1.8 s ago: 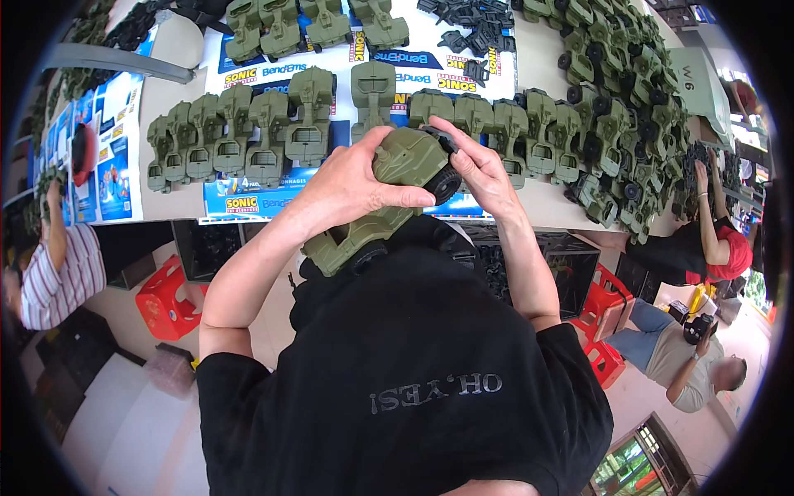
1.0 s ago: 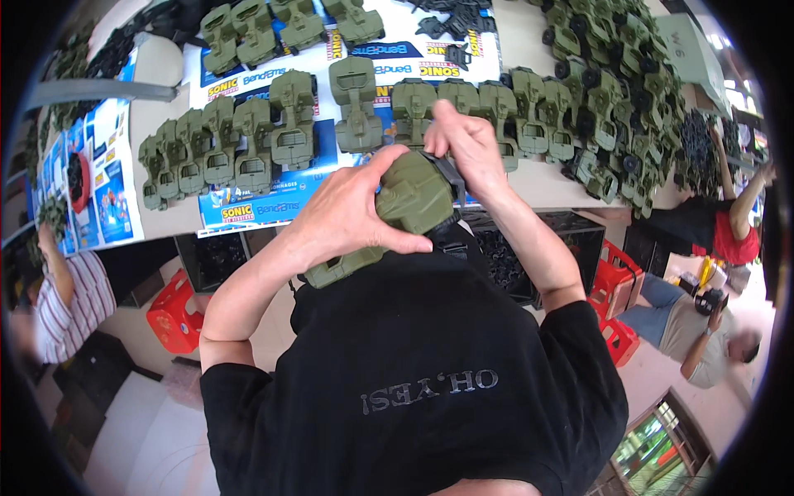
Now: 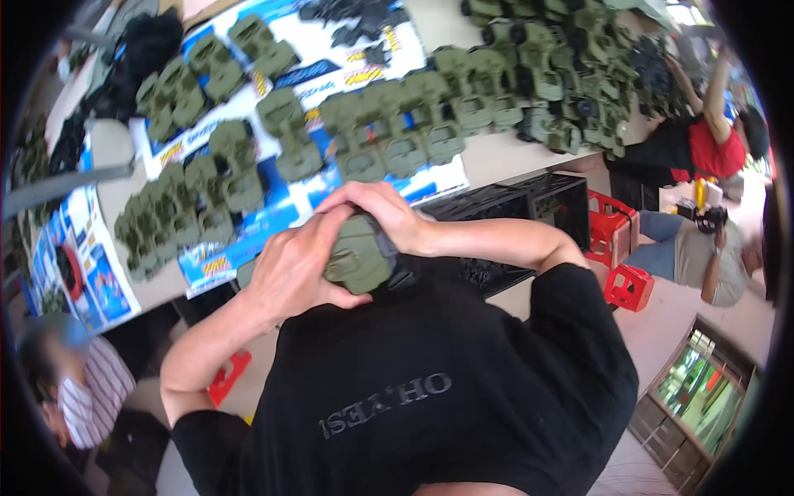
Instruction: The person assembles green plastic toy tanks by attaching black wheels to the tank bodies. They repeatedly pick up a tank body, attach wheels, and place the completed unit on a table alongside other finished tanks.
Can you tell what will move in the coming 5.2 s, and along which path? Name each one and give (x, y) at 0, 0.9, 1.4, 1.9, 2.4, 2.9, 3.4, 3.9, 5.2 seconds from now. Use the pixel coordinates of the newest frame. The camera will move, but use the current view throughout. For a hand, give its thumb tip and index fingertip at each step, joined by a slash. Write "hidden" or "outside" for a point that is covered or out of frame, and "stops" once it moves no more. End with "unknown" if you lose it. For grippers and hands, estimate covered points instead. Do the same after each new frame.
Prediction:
green toy vehicle: (344, 257) (433, 50) (453, 3) (455, 13) stops
green toy vehicle: (289, 133) (289, 133) (289, 133) (289, 130) (273, 175) (309, 200) (311, 226) (286, 213) (331, 250)
black plastic toy part: (385, 239) (413, 9) hidden hidden hidden hidden hidden hidden hidden
black plastic toy part: (376, 56) (376, 56) (376, 56) (376, 56) (378, 55) (364, 113) (363, 151) (354, 140) (374, 186)
left hand: (359, 301)/(346, 208) (435, 86)/(366, 40) (300, 107)/(286, 98) (311, 115)/(250, 107) (282, 168)/(246, 139) (340, 248)/(289, 145) (340, 274)/(307, 163) (318, 229)/(273, 148) (349, 289)/(340, 199)
right hand: (353, 188)/(324, 210) (407, 114)/(456, 54) (441, 19)/outside (387, 51)/(403, 37) (378, 49)/(386, 48) (366, 102)/(354, 92) (354, 146)/(347, 132) (361, 173)/(333, 124) (377, 167)/(350, 176)

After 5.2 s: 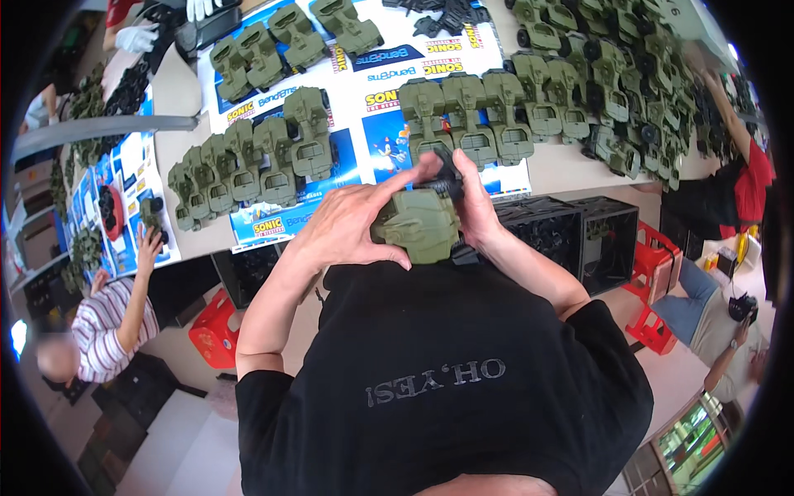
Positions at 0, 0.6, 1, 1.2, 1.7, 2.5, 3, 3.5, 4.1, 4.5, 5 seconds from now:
green toy vehicle: (397, 226) (391, 210) (392, 210) (389, 214) (379, 224) (387, 279) (358, 236) (371, 182) (499, 37) outside outside
black plastic toy part: (447, 174) (462, 157) (449, 151) (447, 154) (436, 174) (438, 280) (402, 190) (405, 137) hidden hidden hidden
left hand: (406, 267)/(415, 178) (417, 226)/(388, 166) (423, 221)/(387, 174) (421, 220)/(383, 174) (404, 257)/(383, 197) (382, 305)/(380, 237) (365, 258)/(377, 216) (379, 205)/(385, 168) (479, 43)/(459, 43) (439, 106)/(436, 104) (345, 29)/(325, 25)
right hand: (454, 154)/(425, 160) (486, 140)/(436, 126) (468, 145)/(426, 132) (463, 139)/(422, 135) (425, 118)/(384, 156) (419, 233)/(377, 236) (395, 125)/(353, 165) (407, 84)/(393, 84) (503, 96)/(537, 45) outside outside

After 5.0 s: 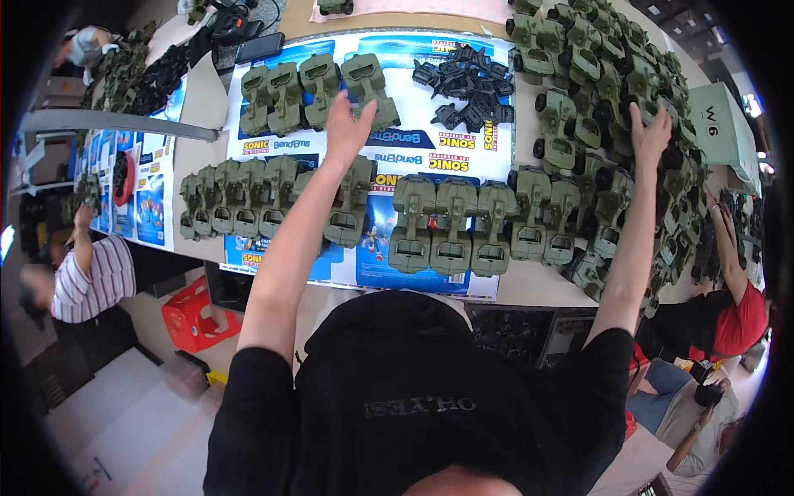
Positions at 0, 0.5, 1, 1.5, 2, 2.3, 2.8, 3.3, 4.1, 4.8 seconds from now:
green toy vehicle: (370, 91) (371, 95) (414, 165) (347, 277) (328, 290) (351, 298) (359, 311) (356, 313) (366, 339) (368, 347)
black plastic toy part: (448, 117) (448, 117) (448, 117) (448, 117) (421, 137) (427, 247) (413, 272) (410, 275) (416, 331) (405, 357)
left hand: (367, 104)/(351, 91) (388, 96)/(337, 91) (410, 189)/(382, 156) (361, 307)/(369, 228) (351, 308)/(340, 240) (378, 327)/(371, 244) (385, 336)/(379, 267) (381, 342)/(377, 268) (375, 370)/(389, 298) (362, 374)/(392, 310)
right hand: (632, 103)/(660, 101) (475, 169)/(484, 154) (421, 205)/(441, 158) (410, 189)/(403, 176) (420, 149)/(423, 124) (443, 260)/(423, 235) (420, 291)/(408, 249) (419, 295)/(405, 250) (423, 265)/(376, 272) (401, 306)/(370, 300)

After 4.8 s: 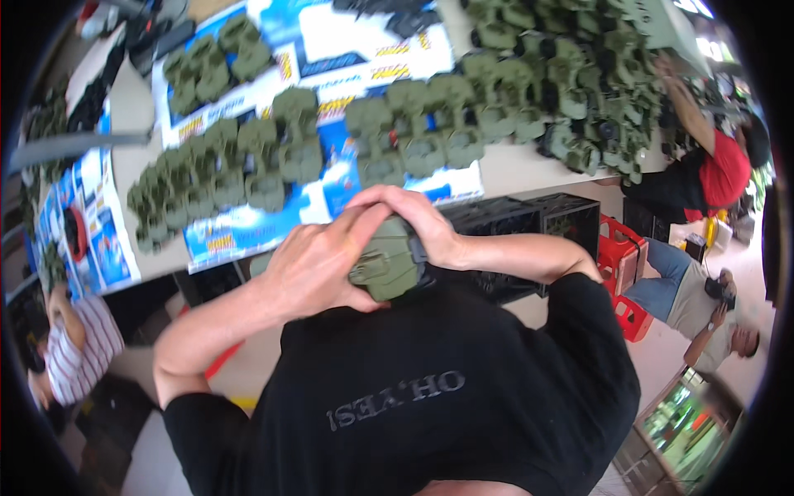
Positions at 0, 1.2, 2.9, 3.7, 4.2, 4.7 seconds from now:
green toy vehicle: (368, 260) (517, 9) hidden hidden hidden hidden
green toy vehicle: (247, 47) (247, 47) (319, 163) (321, 212) (326, 215) (329, 212)
black plastic toy part: hidden hidden (413, 80) (394, 129) (370, 149) (381, 129)
left hand: (373, 301)/(382, 203) (297, 61)/(283, 55) (325, 184)/(307, 152) (342, 230)/(325, 166) (356, 225)/(327, 175) (359, 215)/(337, 172)
right hand: (390, 191)/(352, 206) (507, 31)/(535, 18) (424, 74)/(432, 76) (398, 107)/(381, 104) (361, 110)/(343, 123) (382, 83)/(347, 129)

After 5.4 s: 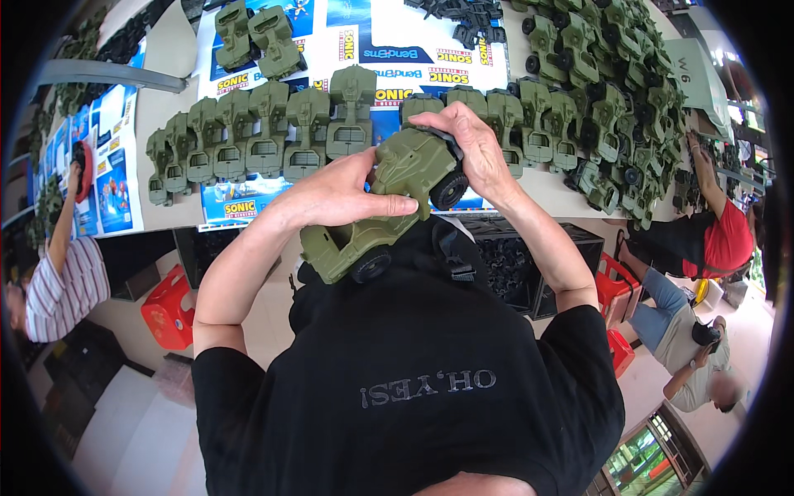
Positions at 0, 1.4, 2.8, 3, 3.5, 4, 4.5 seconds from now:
green toy vehicle: (385, 202) (386, 258) (358, 203) (356, 213) (446, 88) (585, 43) (600, 12)
black plastic toy part: (443, 139) (447, 258) (406, 161) hidden hidden hidden hidden
left hand: (418, 213)/(395, 168) (381, 288)/(397, 211) (358, 214)/(373, 175) (350, 234)/(364, 179) (448, 67)/(433, 64) (507, 86)/(477, 60) (372, 118)/(371, 114)
right hand: (461, 119)/(420, 126) (439, 199)/(388, 201) (405, 97)/(357, 136) (402, 118)/(352, 143) (449, 147)/(500, 89) (570, 85)/(607, 66) (590, 17)/(614, 18)

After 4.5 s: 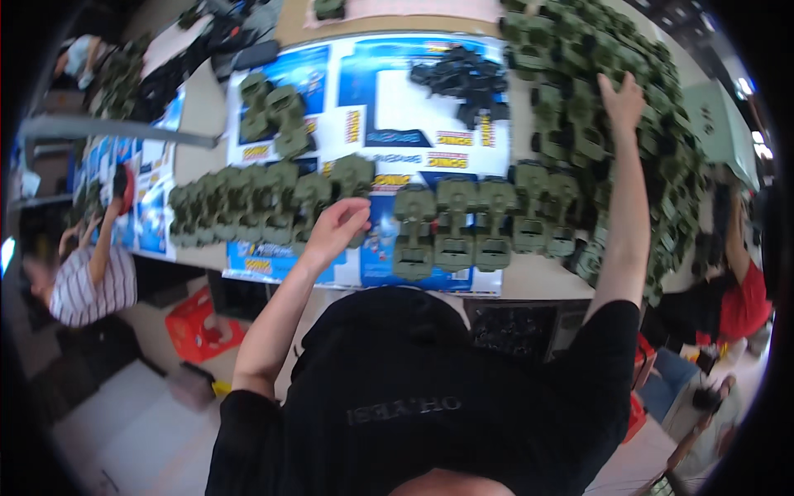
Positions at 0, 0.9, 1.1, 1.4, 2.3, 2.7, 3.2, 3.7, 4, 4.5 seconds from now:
green toy vehicle: (288, 122) (317, 132) (338, 174) (379, 233) (350, 259) (363, 285) (352, 316) stops
black plastic toy part: hidden (491, 111) (491, 111) (491, 111) (505, 128) (429, 242) (386, 298) (404, 290) (414, 278) (401, 291)
left hand: (364, 210)/(367, 203) (313, 127)/(317, 128) (329, 175)/(334, 162) (360, 270)/(347, 200) (355, 268)/(366, 248) (378, 305)/(392, 256) (376, 340)/(382, 273) (384, 340)/(379, 276) (387, 336)/(382, 269) (385, 338)/(378, 276)
right hand: (599, 76)/(626, 72) (362, 221)/(400, 151) (346, 243)/(380, 168) (414, 217)/(402, 201) (514, 124)/(522, 117) (451, 241)/(457, 225) (426, 230)/(397, 248) (469, 225)/(421, 249) (470, 219)/(424, 243) (437, 233)/(418, 253)

